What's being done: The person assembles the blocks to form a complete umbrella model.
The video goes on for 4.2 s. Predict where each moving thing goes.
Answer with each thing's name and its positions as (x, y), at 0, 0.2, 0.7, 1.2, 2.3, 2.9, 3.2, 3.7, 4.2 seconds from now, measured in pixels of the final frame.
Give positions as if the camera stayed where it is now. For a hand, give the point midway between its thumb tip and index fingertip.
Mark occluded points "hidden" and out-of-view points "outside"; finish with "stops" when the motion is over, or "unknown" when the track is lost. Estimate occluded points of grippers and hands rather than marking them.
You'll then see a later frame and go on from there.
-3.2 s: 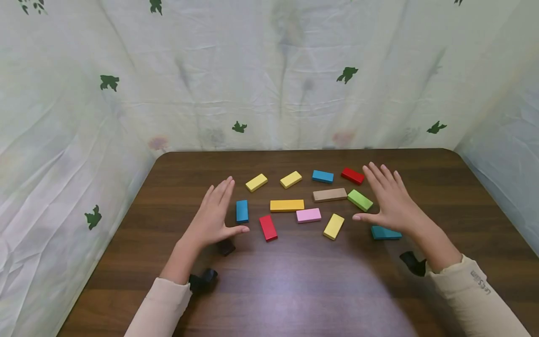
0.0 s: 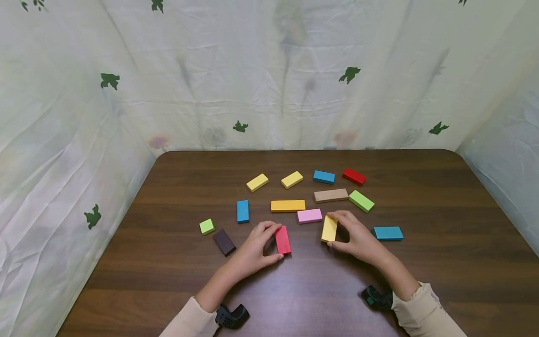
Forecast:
red block: (283, 240) (287, 246) (295, 258) (299, 260) (303, 260) (306, 260) (307, 261) (310, 263) (314, 263)
yellow block: (329, 228) (327, 231) (318, 235) (312, 231) (304, 232) (304, 233) (305, 234) (307, 235) (312, 235)
left hand: (275, 241) (280, 247) (288, 257) (291, 260) (294, 257) (296, 258) (298, 259) (300, 261) (304, 261)
right hand: (319, 229) (317, 230) (310, 235) (304, 233) (294, 236) (295, 236) (296, 237) (299, 239) (303, 239)

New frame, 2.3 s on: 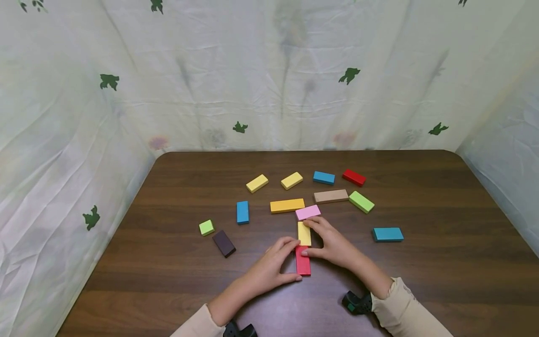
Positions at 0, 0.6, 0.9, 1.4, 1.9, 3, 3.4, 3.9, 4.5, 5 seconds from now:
red block: (303, 261) (306, 261) (307, 262) (310, 264) (314, 264) stops
left hand: (294, 258) (296, 259) (298, 260) (300, 262) stops
right hand: (294, 237) (295, 237) (296, 238) (299, 241) (303, 240) (304, 241) (306, 248) stops

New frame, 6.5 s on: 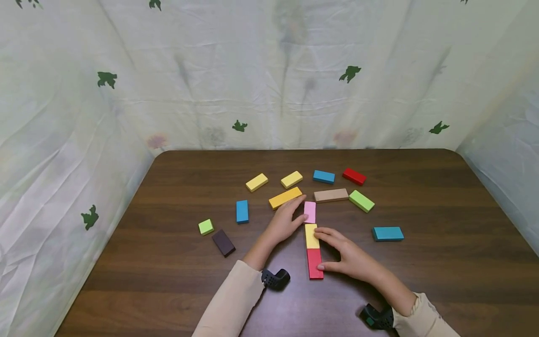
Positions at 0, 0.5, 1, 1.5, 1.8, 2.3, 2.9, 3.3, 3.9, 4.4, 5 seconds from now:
right hand: (307, 250) (307, 250) (305, 243) stops

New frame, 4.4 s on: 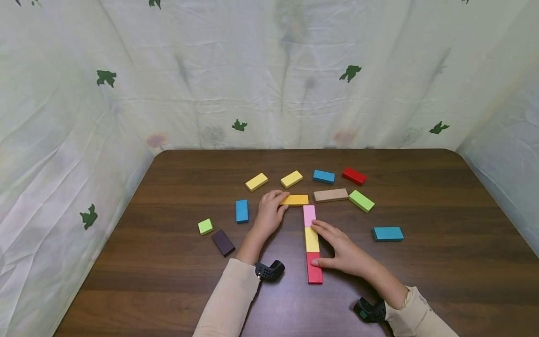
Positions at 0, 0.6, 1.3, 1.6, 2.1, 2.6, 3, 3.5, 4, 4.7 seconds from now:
left hand: (281, 199) (284, 200) (297, 209) (299, 214) (299, 216) unknown

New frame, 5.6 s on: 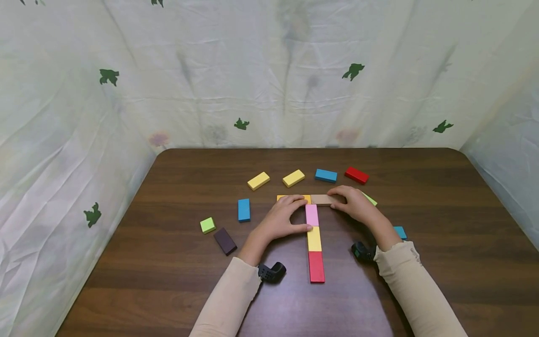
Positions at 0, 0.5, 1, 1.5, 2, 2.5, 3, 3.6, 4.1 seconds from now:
lime green rectangular block: (371, 199) (371, 199) (371, 199) (371, 199) (362, 199) (360, 203) (360, 204) (357, 197) (351, 194)
right hand: (321, 200) (321, 199) (322, 196) (340, 190) (354, 194) (352, 197) (353, 201) (348, 196) (344, 193)

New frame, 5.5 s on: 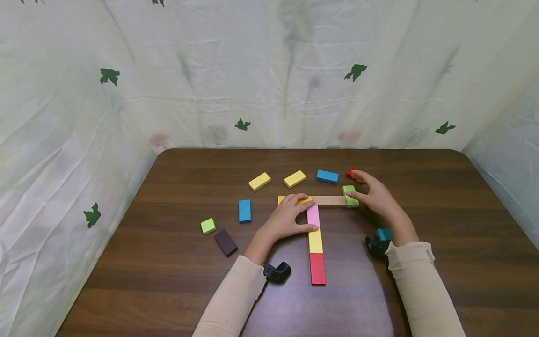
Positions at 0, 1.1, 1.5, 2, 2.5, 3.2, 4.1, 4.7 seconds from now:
right hand: (341, 182) (324, 174) (324, 176) (329, 175) (332, 175) (334, 177) (337, 172) (349, 171)

